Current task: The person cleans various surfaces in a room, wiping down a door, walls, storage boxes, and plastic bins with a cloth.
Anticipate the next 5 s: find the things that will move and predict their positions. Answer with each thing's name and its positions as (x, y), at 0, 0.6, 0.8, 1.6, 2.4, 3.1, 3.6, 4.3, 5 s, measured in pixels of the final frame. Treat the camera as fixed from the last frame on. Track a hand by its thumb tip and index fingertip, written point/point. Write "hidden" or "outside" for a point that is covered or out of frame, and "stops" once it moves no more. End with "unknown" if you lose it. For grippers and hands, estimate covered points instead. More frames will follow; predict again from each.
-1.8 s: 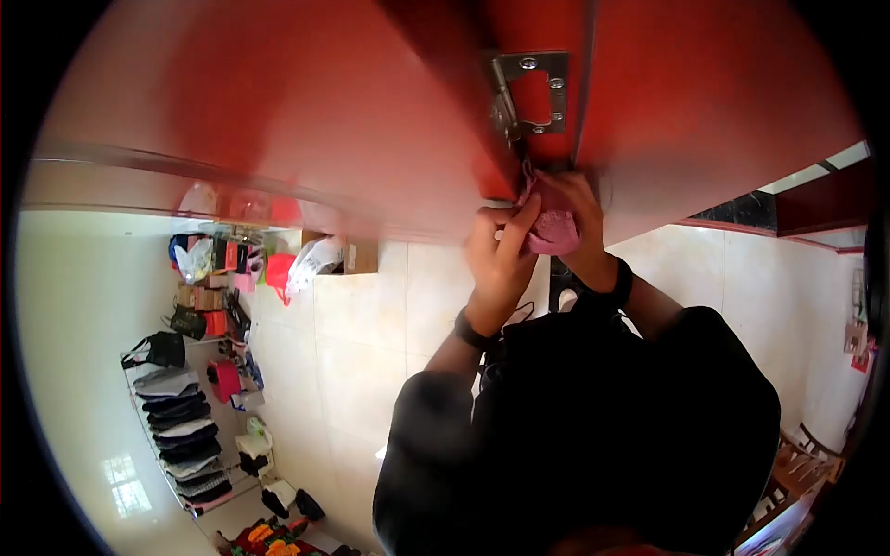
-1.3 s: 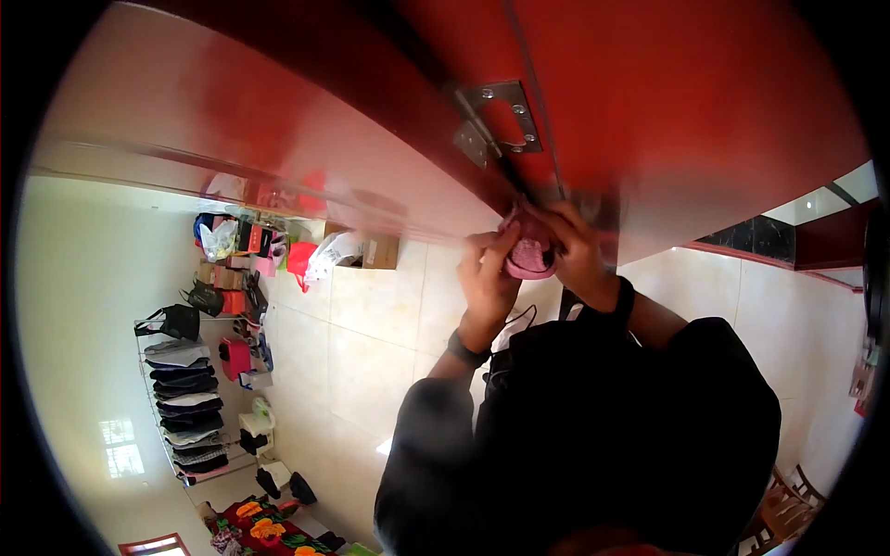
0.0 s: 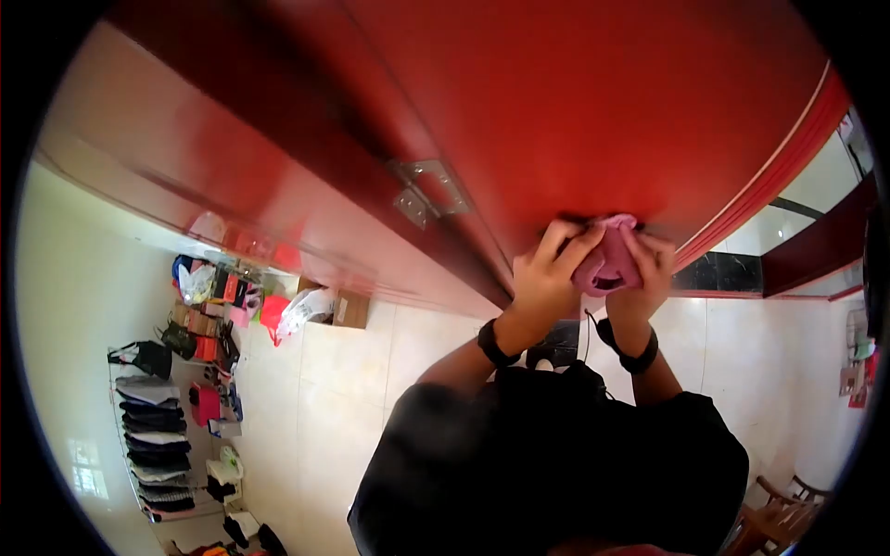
pink cleaning cloth: (608, 257) (583, 241) (607, 256) (487, 322) (291, 402) (282, 495) outside outside outside
left hand: (591, 255)/(592, 234) (561, 237)/(558, 204) (590, 252)/(592, 225) (484, 336)/(462, 310) (298, 408)/(286, 402) (288, 496)/(284, 500) outside outside outside
right hand: (611, 259)/(614, 232) (597, 235)/(596, 197) (619, 243)/(620, 221) (508, 311)/(482, 294) (294, 397)/(278, 399) (283, 488)/(277, 496) outside outside outside

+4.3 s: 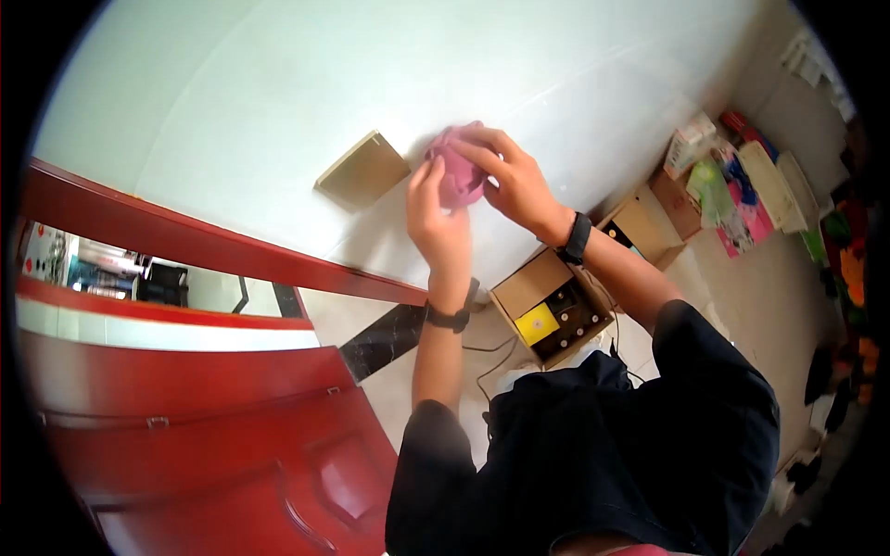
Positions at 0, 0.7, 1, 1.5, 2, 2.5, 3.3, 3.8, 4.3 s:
pink cleaning cloth: (458, 167) (447, 136) (498, 125) (467, 127) (517, 146) (490, 125) (295, 260) (364, 281) (431, 229)
left hand: (454, 184)/(441, 157) (445, 147)/(426, 127) (488, 128)/(479, 113) (462, 138)/(443, 117) (506, 151)/(503, 136) (479, 151)/(471, 115) (305, 257)/(286, 262) (370, 280)/(359, 277) (423, 237)/(417, 221)
right hand: (478, 175)/(453, 140) (461, 137)/(441, 104) (508, 123)/(495, 92) (483, 124)/(463, 95) (530, 147)/(517, 124) (498, 126)/(485, 98) (302, 251)/(281, 240) (371, 277)/(355, 264) (437, 228)/(428, 209)

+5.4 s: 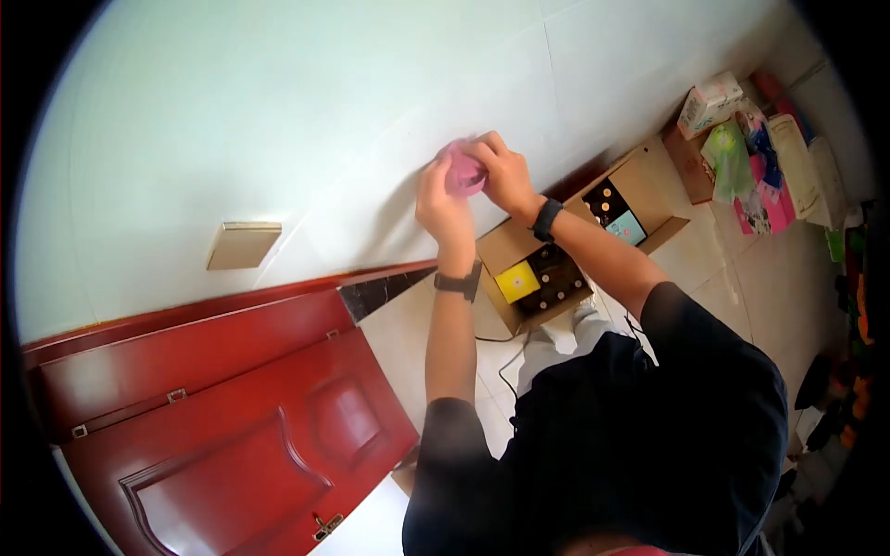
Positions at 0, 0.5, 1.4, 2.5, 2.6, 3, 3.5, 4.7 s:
pink cleaning cloth: (463, 168) (408, 80) (449, 100) outside outside (677, 10) outside (648, 8)
left hand: (450, 173)/(448, 155) (391, 85)/(365, 34) (426, 113)/(419, 88) outside outside (671, 13)/outside outside (639, 6)/outside
right hand: (470, 166)/(460, 147) (429, 23)/outside (465, 95)/(441, 66) outside outside (677, 12)/outside outside (646, 10)/outside

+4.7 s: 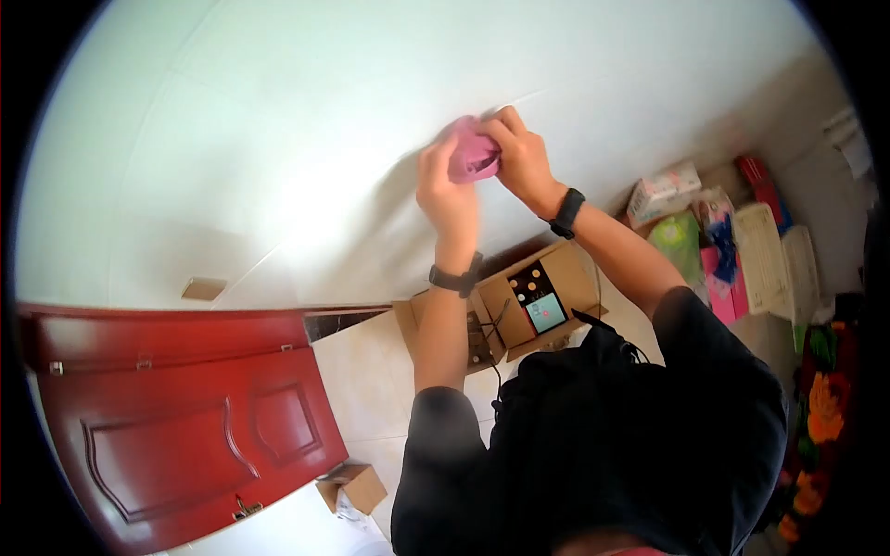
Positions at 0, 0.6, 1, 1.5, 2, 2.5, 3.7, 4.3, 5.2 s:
pink cleaning cloth: (471, 150) (510, 156) (618, 74) (684, 109) (727, 42) (708, 96) (615, 335) (580, 311) (586, 308)
left hand: (455, 153)/(455, 133) (497, 161)/(498, 139) (604, 74)/(614, 52) (678, 111)/(683, 91) (720, 38)/(729, 19) (703, 92)/(707, 78) (614, 338)/(611, 333) (576, 311)/(574, 304) (576, 311)/(579, 302)
right hand: (483, 146)/(473, 126) (517, 156)/(511, 136) (624, 79)/(624, 50) (682, 113)/(685, 98) (717, 42)/(725, 25) (707, 95)/(707, 80) (622, 336)/(617, 329) (585, 309)/(583, 301) (591, 305)/(588, 302)

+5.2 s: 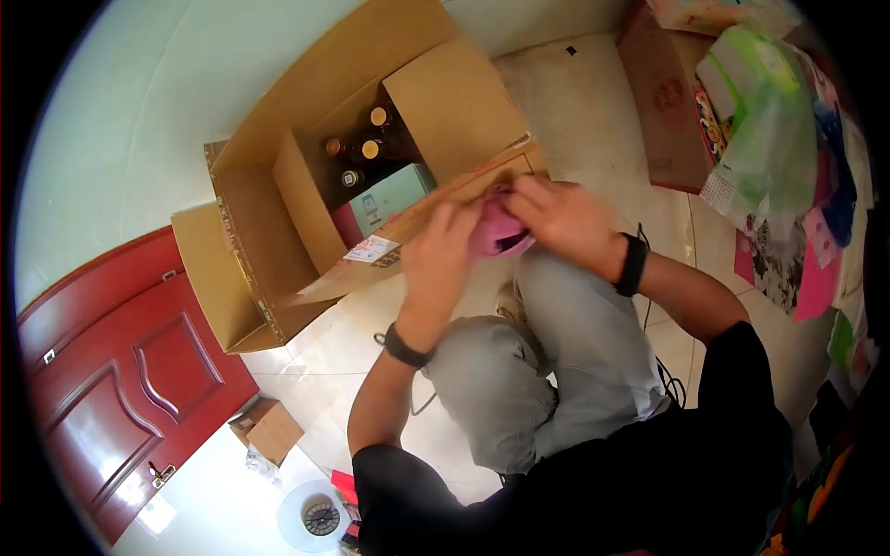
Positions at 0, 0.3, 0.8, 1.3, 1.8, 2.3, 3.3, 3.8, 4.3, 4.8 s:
pink cleaning cloth: (501, 227) (482, 238) (517, 239) (556, 219) (704, 266) (784, 352) (806, 320) (824, 302) stops
left hand: (468, 233)/(476, 203) (452, 242)/(463, 223) (483, 242)/(489, 228) (521, 220)/(527, 208) (678, 253)/(695, 247) (778, 342)/(793, 340) (806, 310)/(809, 303) (822, 302)/(829, 291) (823, 300)/(827, 299) (823, 304)/(824, 298)
right hand: (523, 216)/(512, 204) (509, 228)/(504, 217) (537, 226)/(538, 221) (572, 214)/(568, 203) (701, 265)/(710, 246) (780, 353)/(794, 347) (807, 330)/(812, 322) (820, 314)/(827, 307) (825, 316)/(829, 309) (827, 315)/(828, 309)

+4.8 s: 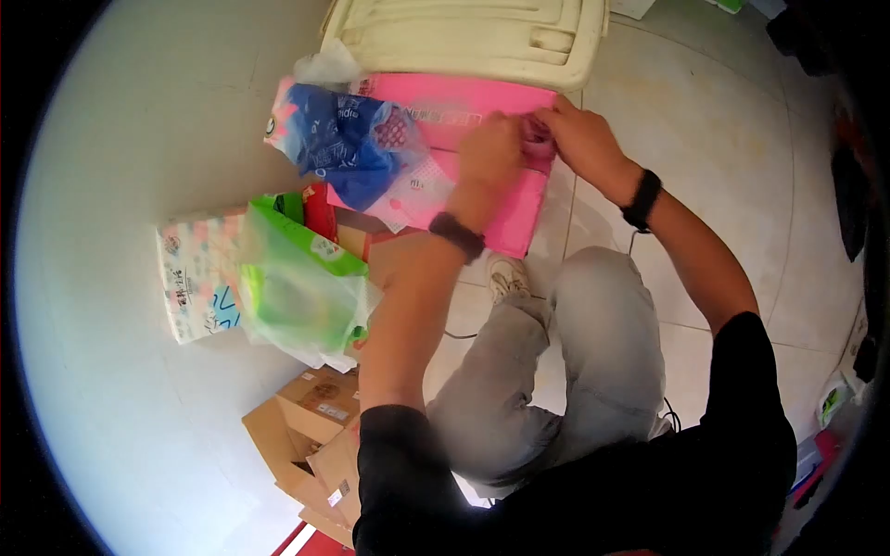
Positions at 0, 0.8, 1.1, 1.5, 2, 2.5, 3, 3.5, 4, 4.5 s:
pink cleaning cloth: (535, 138) (487, 121) (554, 142) (551, 144) (468, 46) (549, 34) (468, 26) (478, 21) (402, 20) (498, 29)
left hand: (523, 143)/(518, 137) (477, 120)/(472, 125) (536, 158)/(532, 152) (531, 154)/(526, 139) (482, 61)/(462, 53) (554, 44)/(541, 42) (460, 35)/(454, 39) (469, 34)/(466, 36) (401, 31)/(395, 33) (504, 39)/(488, 40)
right hand: (546, 132)/(541, 123) (490, 114)/(491, 114) (559, 138)/(556, 133) (560, 144)/(547, 128) (477, 34)/(457, 37) (559, 27)/(536, 23) (481, 17)/(468, 14) (482, 10)/(466, 13) (406, 10)/(393, 14) (503, 17)/(486, 19)

